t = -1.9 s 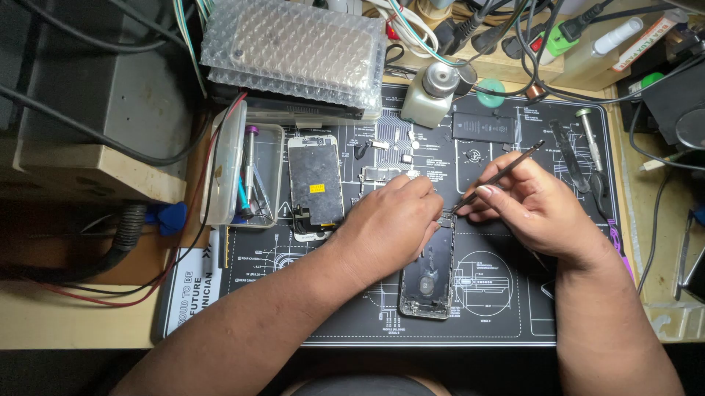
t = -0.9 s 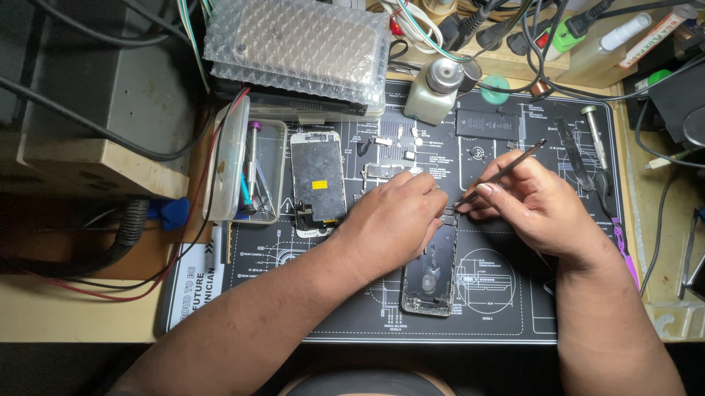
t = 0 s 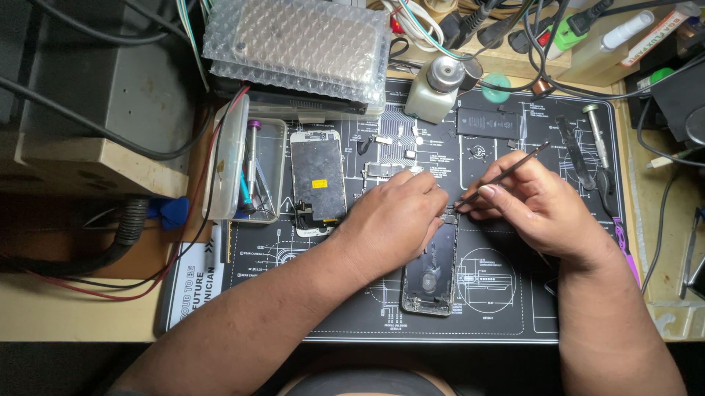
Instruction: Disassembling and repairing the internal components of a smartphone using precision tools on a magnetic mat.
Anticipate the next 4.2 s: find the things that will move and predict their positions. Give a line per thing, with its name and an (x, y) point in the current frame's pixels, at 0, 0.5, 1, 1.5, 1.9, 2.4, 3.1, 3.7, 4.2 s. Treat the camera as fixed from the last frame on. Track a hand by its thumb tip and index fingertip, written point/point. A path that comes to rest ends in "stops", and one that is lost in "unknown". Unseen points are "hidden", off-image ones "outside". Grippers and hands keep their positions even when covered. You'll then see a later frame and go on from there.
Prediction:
left hand: (439, 223)/(430, 215) (440, 223)/(431, 214) (439, 224)/(430, 214) (439, 224)/(429, 214) (438, 223)/(429, 215) (440, 223)/(441, 209) (437, 223)/(447, 226) (436, 224)/(443, 227) (439, 222)/(451, 222)

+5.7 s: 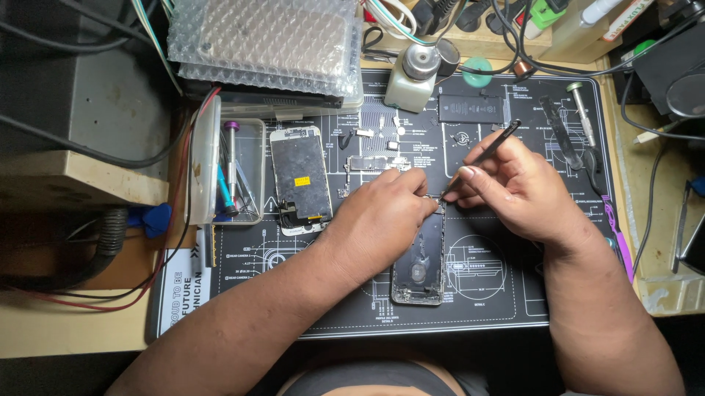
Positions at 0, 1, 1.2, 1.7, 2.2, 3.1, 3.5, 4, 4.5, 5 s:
black tweezers: (480, 160) (485, 159) (490, 158) (488, 160) (487, 164) (606, 124) (554, 133) (553, 143) stops
left hand: (424, 211)/(420, 218) (424, 212)/(425, 217) (428, 211)/(426, 215) (427, 211)/(419, 219) (422, 211)/(415, 219) (412, 184)/(409, 181) (419, 203)/(419, 181) (429, 212)/(424, 188) stops
right hand: (467, 175)/(470, 165) (465, 174)/(467, 170) (467, 175)/(470, 168) (467, 176)/(468, 173) (466, 181)/(466, 172) (578, 122)/(577, 126) (537, 159)/(552, 153) (540, 166)/(555, 155) (540, 165)/(555, 157) (544, 156)/(562, 152)

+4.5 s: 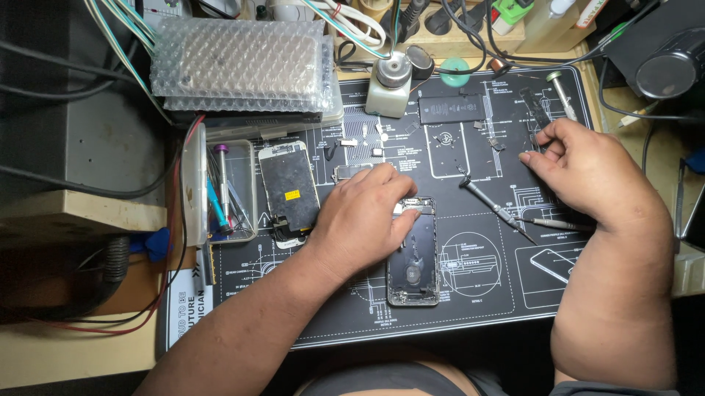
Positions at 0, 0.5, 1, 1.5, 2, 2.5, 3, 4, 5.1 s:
silver precision screwdriver with black cap: (495, 207) (495, 207) (489, 204) (545, 115) (502, 136) (499, 140) (481, 152) (471, 152) (467, 182)
left hand: (416, 214)/(410, 196) (420, 215)/(412, 194) (415, 212)/(409, 193) (393, 185)/(395, 186) (399, 187)/(390, 188) (406, 189)/(391, 191) (414, 202)/(414, 182) (408, 192)/(410, 194) (417, 233)/(419, 228)
right hand: (526, 158)/(541, 149) (528, 150)/(546, 144) (476, 205)/(488, 201) (518, 129)/(550, 102) (478, 152)/(477, 151) (478, 158)/(477, 151) (464, 162)/(463, 150) (458, 163)/(456, 152) (454, 201)/(444, 202)

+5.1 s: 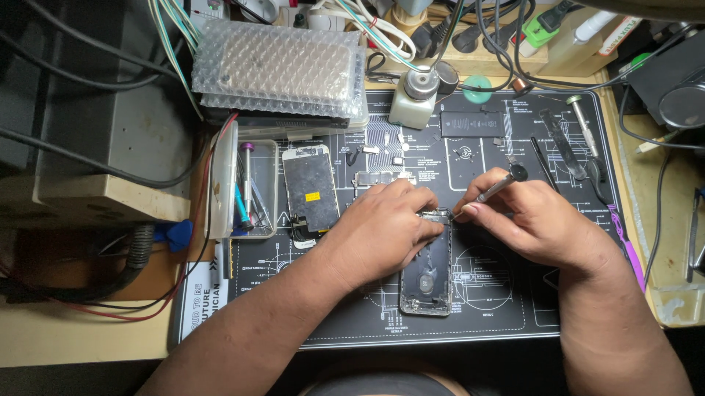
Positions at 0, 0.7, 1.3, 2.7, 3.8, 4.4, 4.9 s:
silver precision screwdriver with black cap: (487, 194) (485, 197) (483, 204) (477, 215) (481, 206) stops
right hand: (474, 211)/(462, 212) (470, 216)/(462, 213) (465, 223)/(462, 212) (465, 230)/(469, 193) (481, 210)/(478, 175) (474, 224)/(479, 173) (481, 218)/(476, 176)

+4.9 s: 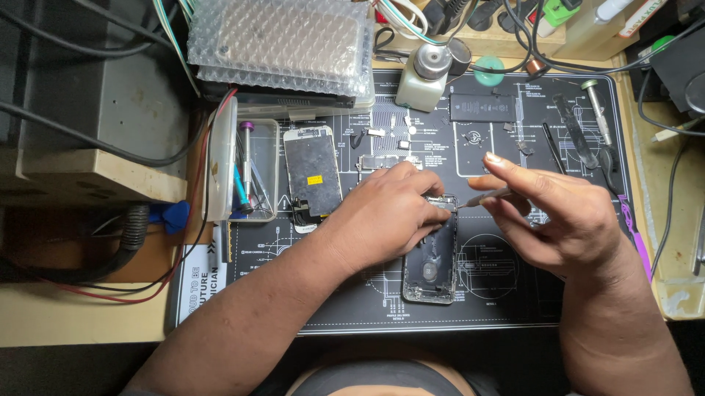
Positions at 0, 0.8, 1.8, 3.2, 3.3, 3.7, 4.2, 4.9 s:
silver precision screwdriver with black cap: (492, 195) (551, 151) (544, 147) (542, 146) (539, 147) (548, 148) (509, 188) (506, 190)
right hand: (491, 205)/(489, 160) (522, 167)/(532, 133) (515, 159)/(523, 150) (516, 154)/(526, 149) (514, 157)/(523, 151) (516, 159)/(528, 150) (489, 203)/(489, 196) (488, 205)/(486, 197)

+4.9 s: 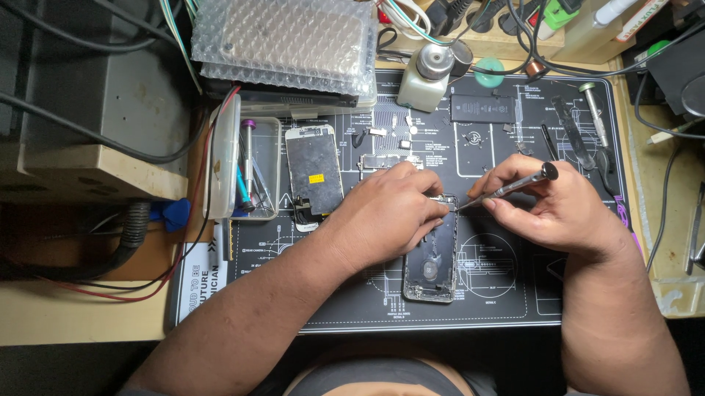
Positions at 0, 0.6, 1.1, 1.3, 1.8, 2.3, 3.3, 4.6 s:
silver precision screwdriver with black cap: (508, 189) (507, 190) (508, 185) (507, 185) (508, 187) (506, 188) (505, 189) (491, 196)
right hand: (490, 204)/(487, 197) (491, 205)/(487, 196) (489, 200)/(488, 190) (488, 200)/(486, 190) (488, 203)/(487, 193) (487, 204)/(486, 194) (486, 204)/(485, 194) (463, 218)/(480, 169)

